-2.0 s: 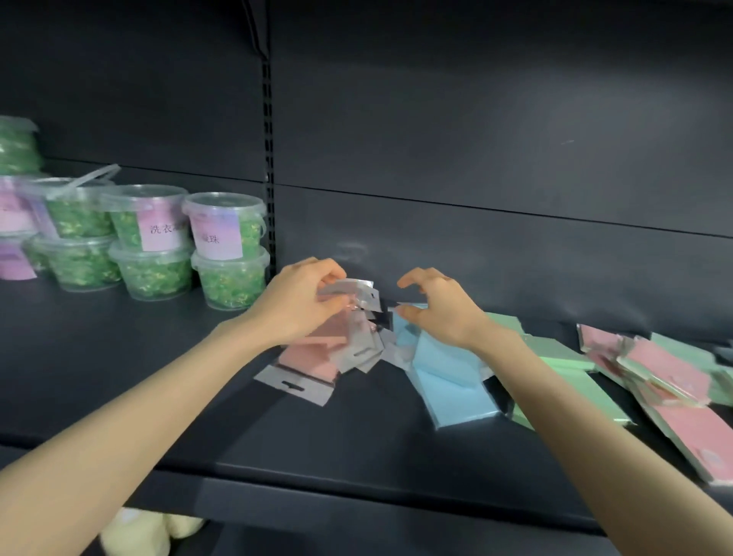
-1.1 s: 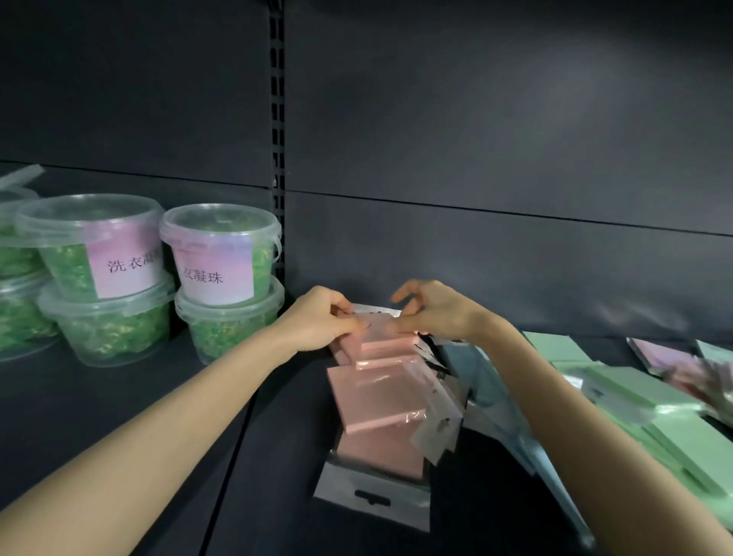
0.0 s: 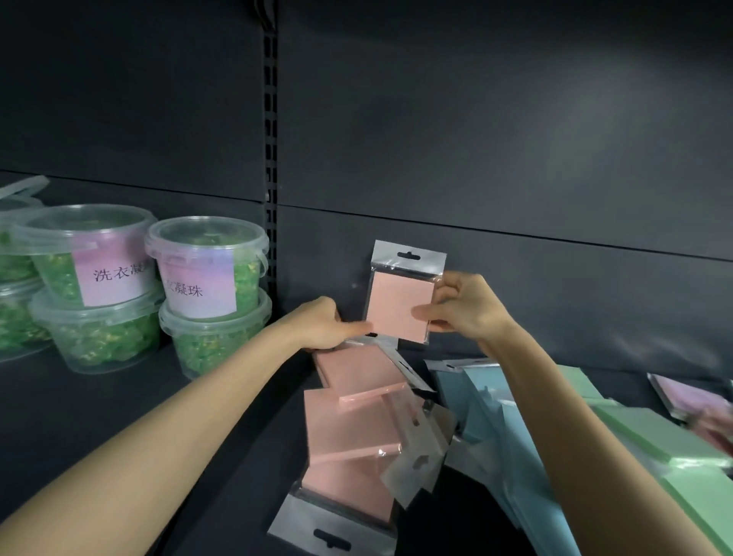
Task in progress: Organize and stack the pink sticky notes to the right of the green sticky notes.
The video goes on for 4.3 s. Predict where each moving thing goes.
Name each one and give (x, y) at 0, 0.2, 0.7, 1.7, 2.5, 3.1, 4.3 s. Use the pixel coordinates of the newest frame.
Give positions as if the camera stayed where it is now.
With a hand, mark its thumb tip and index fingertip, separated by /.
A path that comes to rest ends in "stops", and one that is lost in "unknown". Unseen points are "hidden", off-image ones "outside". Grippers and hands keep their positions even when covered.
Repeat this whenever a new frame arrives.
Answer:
pink sticky note pack: (401, 302) (404, 309) (393, 316) (361, 323) (363, 331) (361, 327) (353, 312)
left hand: (375, 324)/(339, 338) (380, 342)/(336, 343) (361, 359)/(336, 349) (344, 313)/(336, 294) (347, 320)/(343, 320) (347, 324)/(327, 316) (347, 366)/(356, 343)
right hand: (413, 315)/(421, 296) (415, 318)/(423, 302) (408, 322)/(406, 308) (384, 319)/(393, 299) (390, 332)/(393, 329) (388, 328)/(404, 310) (366, 391)/(392, 361)

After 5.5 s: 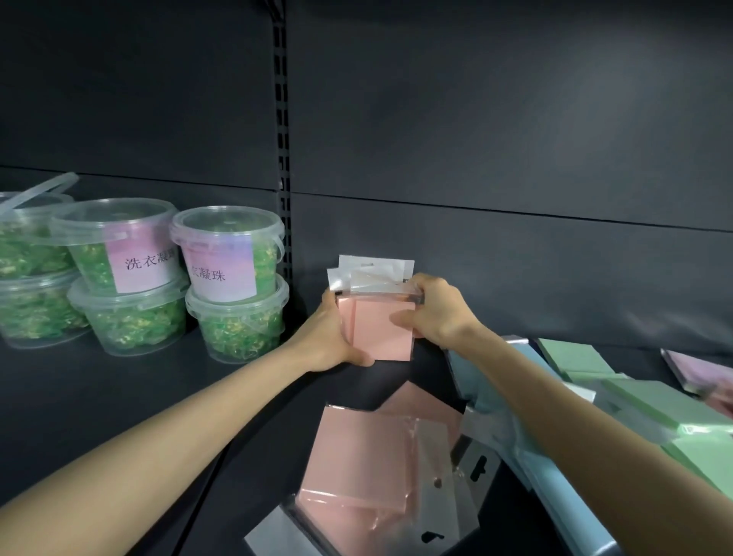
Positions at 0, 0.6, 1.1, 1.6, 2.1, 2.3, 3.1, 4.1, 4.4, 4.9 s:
pink sticky note pack: (381, 324) (377, 317) (374, 310) (371, 311) (384, 321) stops
pink sticky note pack: (362, 459) (362, 459) (362, 459) (362, 459) (362, 459) (362, 459) (371, 455) (455, 411) (454, 411) (429, 439)
pink sticky note pack: hidden hidden hidden hidden hidden hidden hidden (393, 457) (353, 441) (352, 428)
left hand: (375, 357)/(340, 286) (366, 337)/(359, 295) (359, 321)/(344, 306) (350, 297)/(339, 282) (352, 299)/(335, 281) (356, 317)/(360, 280) (372, 452)/(343, 380) (418, 480)/(351, 382) (359, 450)/(338, 389) (353, 398)/(357, 392)
right hand: (395, 315)/(399, 295) (399, 326)/(408, 294) (395, 320)/(411, 295) (407, 302)/(420, 280) (417, 324)/(414, 300) (410, 326)/(404, 284) (423, 469)/(410, 409) (478, 393)/(472, 347) (482, 384)/(482, 348) (455, 398)/(452, 370)

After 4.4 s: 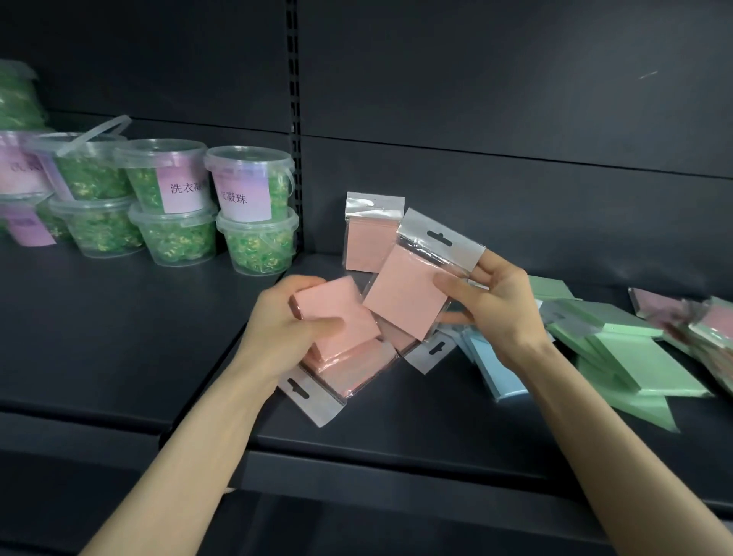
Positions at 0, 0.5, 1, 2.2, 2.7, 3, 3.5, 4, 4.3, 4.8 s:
pink sticky note pack: (409, 288) (386, 301) (375, 267) (368, 243) (366, 241) (365, 241) (365, 241) (365, 241) (365, 241) hidden
pink sticky note pack: (338, 316) (334, 297) (344, 262) hidden hidden hidden hidden hidden hidden hidden
pink sticky note pack: (349, 369) (349, 369) (349, 369) (349, 369) (349, 369) (346, 356) (314, 356) (329, 262) (352, 247) (364, 250)
pink sticky note pack: (400, 336) (400, 336) (400, 336) (400, 336) (400, 336) (396, 322) (388, 320) (415, 248) (452, 233) (431, 239)
left hand: (341, 321)/(329, 281) (336, 275)/(339, 273) (364, 268)/(357, 249) (353, 260)/(349, 239) (357, 264)/(347, 256) (354, 362)/(363, 312) (327, 360)/(333, 309) (326, 244)/(319, 226) (343, 245)/(323, 222) (358, 269)/(347, 242)
right hand: (437, 277)/(438, 249) (414, 283)/(413, 264) (397, 261)/(399, 238) (391, 255)/(401, 250) (386, 274)/(400, 256) (382, 327)/(378, 284) (369, 329)/(378, 305) (414, 238)/(417, 227) (453, 236)/(471, 195) (431, 249)/(445, 220)

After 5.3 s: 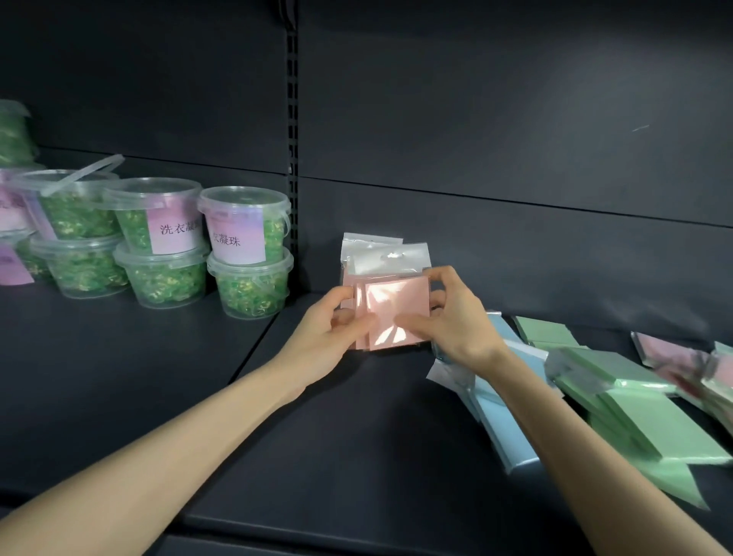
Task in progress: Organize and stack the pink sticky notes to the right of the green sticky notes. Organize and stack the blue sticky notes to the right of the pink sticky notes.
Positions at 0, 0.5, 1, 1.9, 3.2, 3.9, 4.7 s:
pink sticky note pack: (396, 310) (371, 297) (367, 295) (364, 295) (364, 295) (386, 292) (386, 292)
left hand: (379, 314)/(371, 292) (351, 301)/(341, 273) (359, 315)/(345, 264) (354, 311)/(357, 265) (351, 304)/(341, 297) (451, 315)/(438, 305) (474, 319)/(440, 313)
right hand: (395, 315)/(416, 281) (391, 295)/(406, 280) (386, 309)/(388, 241) (375, 299)/(377, 239) (381, 305)/(394, 232) (500, 312)/(501, 290) (485, 338)/(490, 319)

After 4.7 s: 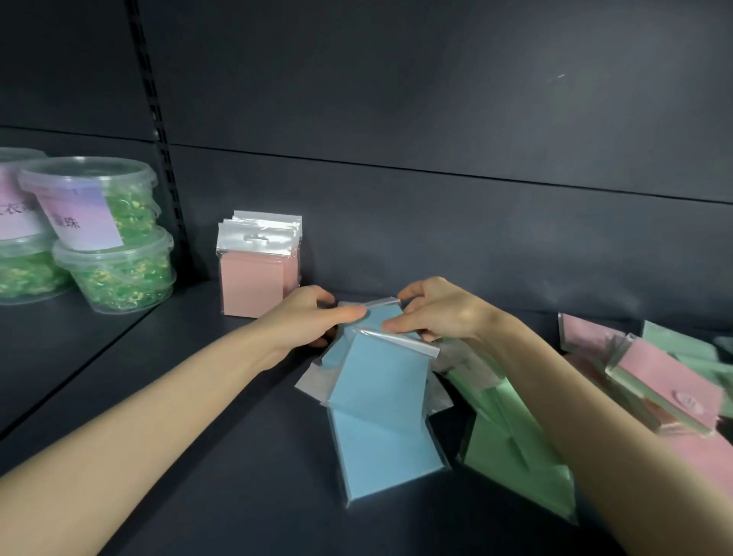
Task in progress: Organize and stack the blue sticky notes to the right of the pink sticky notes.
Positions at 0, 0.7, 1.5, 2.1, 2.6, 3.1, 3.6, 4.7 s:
blue sticky note pack: (380, 318) (409, 292) (408, 287) (363, 299) (349, 273) (346, 271) (342, 240) (342, 240)
blue sticky note pack: (348, 339) (370, 327) (363, 303) (333, 303) hidden hidden hidden hidden
blue sticky note pack: (383, 377) (383, 377) (383, 377) (383, 377) (383, 377) (383, 377) (383, 377) (398, 327)
blue sticky note pack: (336, 361) (336, 361) (336, 361) (336, 361) (336, 361) (336, 361) (336, 361) (339, 330)
left hand: (367, 307)/(341, 300) (358, 299)/(341, 291) (361, 294)/(352, 252) (354, 285)/(351, 260) (325, 248)/(341, 224) (334, 247)/(345, 234) (357, 278)/(353, 263) (336, 321)/(335, 317)
right hand: (380, 328)/(398, 305) (414, 290)/(427, 272) (418, 286)/(427, 262) (386, 307)/(391, 274) (373, 280)/(382, 258) (373, 276)/(392, 260) (378, 307)/(389, 290) (408, 335)/(410, 293)

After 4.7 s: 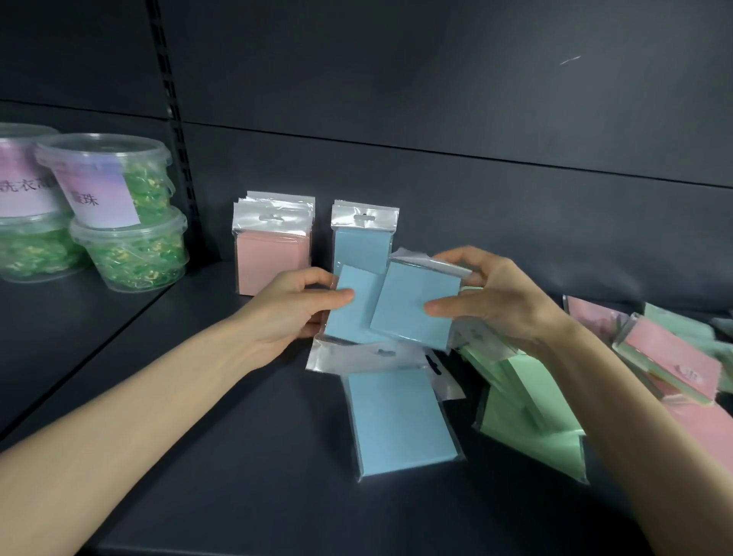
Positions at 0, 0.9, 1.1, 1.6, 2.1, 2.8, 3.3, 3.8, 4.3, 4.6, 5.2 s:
blue sticky note pack: (416, 303) (402, 282) (395, 295) (378, 298) (362, 263) stops
blue sticky note pack: (356, 307) (347, 266) (350, 281) hidden hidden hidden hidden hidden hidden hidden hidden
left hand: (354, 298)/(352, 295) (356, 274)/(357, 245) (373, 302)/(371, 267) (362, 295)/(355, 264) (331, 229)/(343, 211) (345, 246)/(360, 222) (344, 233)/(351, 206) (340, 274)/(327, 244) (340, 276)/(339, 259) (351, 283)/(340, 256) (382, 400)/(373, 322)
right hand: (425, 311)/(427, 270) (417, 288)/(412, 248) (405, 298)/(411, 262) (403, 304)/(402, 277) (382, 273)/(387, 253) (374, 281)/(392, 258) (372, 279)/(397, 252) (378, 261)/(380, 206) (384, 254)/(377, 209) (383, 255)/(383, 203) (396, 390)/(390, 333)

